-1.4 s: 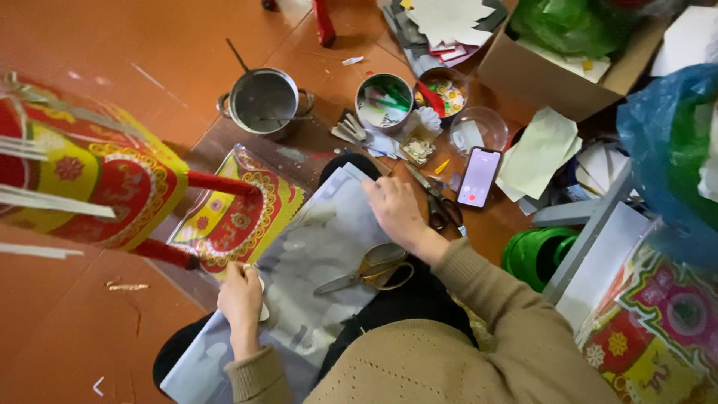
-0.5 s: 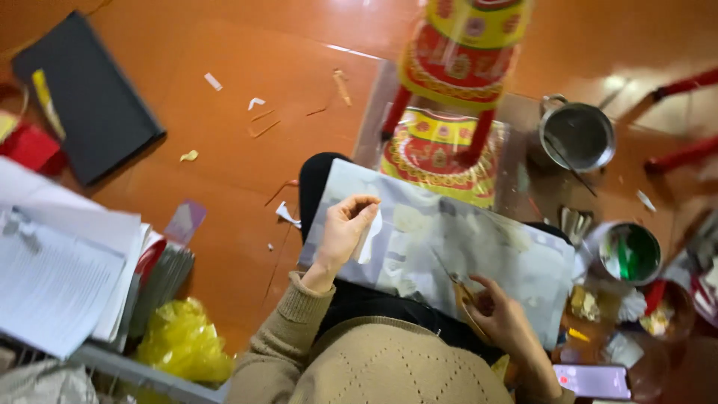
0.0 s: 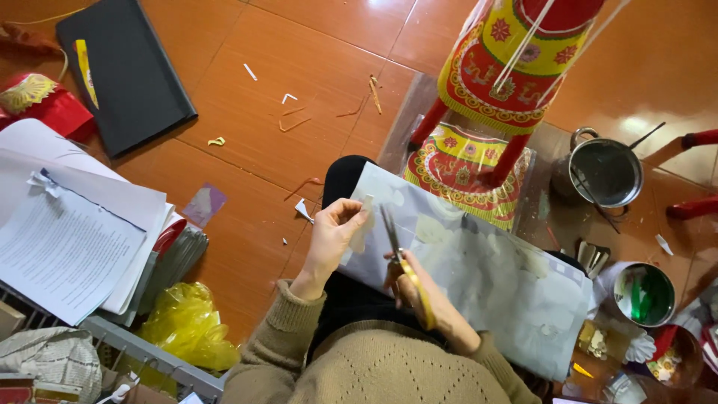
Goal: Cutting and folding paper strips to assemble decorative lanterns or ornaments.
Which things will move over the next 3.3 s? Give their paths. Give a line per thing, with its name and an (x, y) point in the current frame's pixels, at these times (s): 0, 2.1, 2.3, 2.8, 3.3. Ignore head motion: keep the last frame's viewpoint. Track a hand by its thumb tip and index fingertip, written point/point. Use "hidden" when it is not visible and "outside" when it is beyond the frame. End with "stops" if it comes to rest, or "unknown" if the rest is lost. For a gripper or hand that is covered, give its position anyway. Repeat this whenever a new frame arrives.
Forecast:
yellow-handled scissors: (405, 269) (383, 246) (370, 245) (365, 249) (360, 247)
small folded white paper piece: (361, 224) (322, 205) (325, 200) (321, 214) (324, 224)
left hand: (371, 214)/(369, 209) (316, 194)/(318, 190) (322, 190)/(323, 186) (325, 203)/(318, 200) (334, 210)/(330, 210)
right hand: (396, 279)/(384, 257) (372, 245)/(367, 233) (360, 257)/(359, 234) (353, 260)/(350, 244) (349, 258)/(345, 243)

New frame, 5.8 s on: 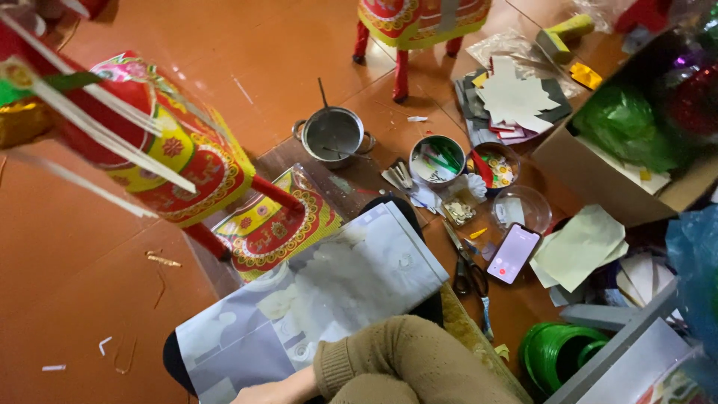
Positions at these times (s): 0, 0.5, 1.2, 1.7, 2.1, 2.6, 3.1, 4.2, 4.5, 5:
yellow-handled scissors: hidden outside outside outside (270, 383) (293, 368) stops
small folded white paper piece: hidden outside outside outside outside (243, 302) (250, 300) hidden hidden hidden
red and yellow paper horse with white tassels: (163, 146) (163, 146) (163, 146) (163, 146) (163, 146) (163, 146) (163, 146) (177, 196) stops

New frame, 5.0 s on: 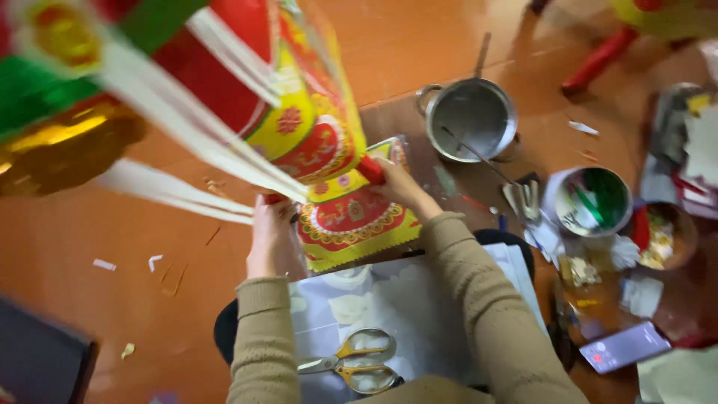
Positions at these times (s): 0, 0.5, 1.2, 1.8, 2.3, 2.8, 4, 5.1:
red and yellow paper horse with white tassels: (286, 112) (291, 88) stops
left hand: (296, 212)/(292, 204) (313, 243)/(310, 237) (322, 250)/(319, 241) (323, 246)/(316, 238) (320, 243)/(315, 234) stops
right hand: (368, 194)/(368, 169) (360, 237)/(366, 242) (493, 203)/(493, 201) (492, 204)/(492, 205) (578, 263)/(575, 260) (570, 273)/(568, 268) (559, 265)/(553, 265) (575, 270)/(571, 268)

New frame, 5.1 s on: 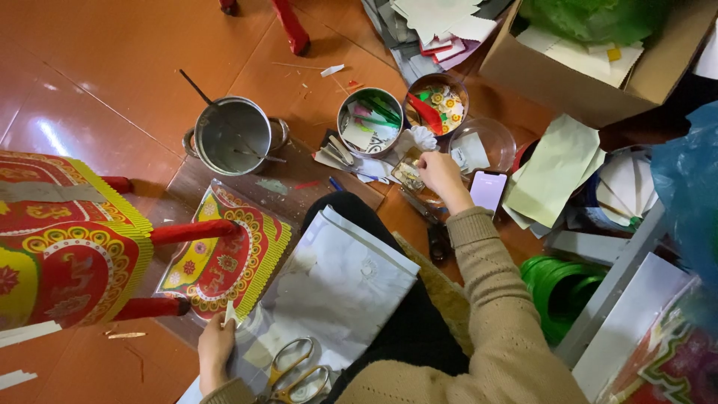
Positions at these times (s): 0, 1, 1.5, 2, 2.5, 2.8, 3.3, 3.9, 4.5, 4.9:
small clear box of gold decorations: (409, 173) (409, 173) (409, 173) (409, 173) (409, 173) (415, 168) (417, 167) (416, 167) (411, 157) (414, 155)
right hand: (424, 171)/(421, 172) (451, 188)/(449, 188) (411, 174)/(407, 173) (416, 183)/(413, 177) (421, 190)/(423, 207) (422, 187)/(417, 200) (426, 187)/(419, 199) (421, 180)/(419, 199) (412, 160)/(414, 160) (411, 158)/(413, 161)

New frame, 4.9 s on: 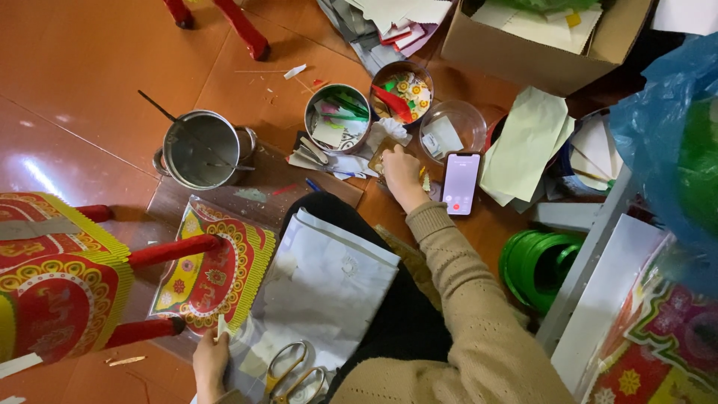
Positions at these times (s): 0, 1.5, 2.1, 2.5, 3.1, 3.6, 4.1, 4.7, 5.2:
right hand: (386, 159)/(388, 161) (404, 119)/(401, 114) (392, 170)/(386, 162) (382, 173)/(373, 171) (392, 158)/(390, 164) (392, 164)/(388, 157) (402, 157)/(390, 151) (398, 156)/(387, 153) (385, 164)/(381, 157)

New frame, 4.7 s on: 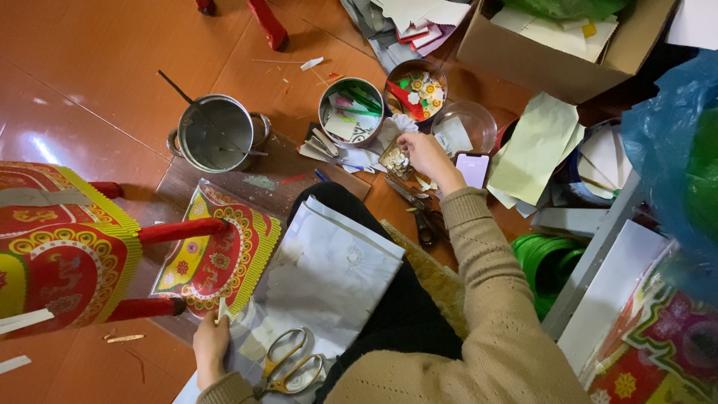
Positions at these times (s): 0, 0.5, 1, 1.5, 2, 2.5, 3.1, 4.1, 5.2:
yellow-handled scissors: (280, 368) (280, 368) (280, 368) (280, 368) (280, 368) (280, 368) (280, 368) (272, 305) (271, 285)
small folded white paper piece: (222, 311) (223, 311) (226, 311) (217, 313) (238, 316) (241, 356) (240, 341) (231, 309) (215, 322)
left hand: (224, 319)/(219, 315) (225, 319)/(220, 314) (227, 318)/(223, 315) (217, 320)/(213, 317) (239, 318)/(235, 315) (235, 350)/(235, 346) (240, 347)/(242, 348) (227, 313)/(227, 310) (216, 333)/(215, 337)
right hand: (410, 149)/(399, 145) (397, 156)/(393, 150) (360, 195)/(355, 196) (336, 229)/(338, 213) (276, 308)/(271, 304) (252, 362)/(272, 363) (268, 330)/(282, 330) (276, 344)/(258, 303) (285, 321)/(260, 283)

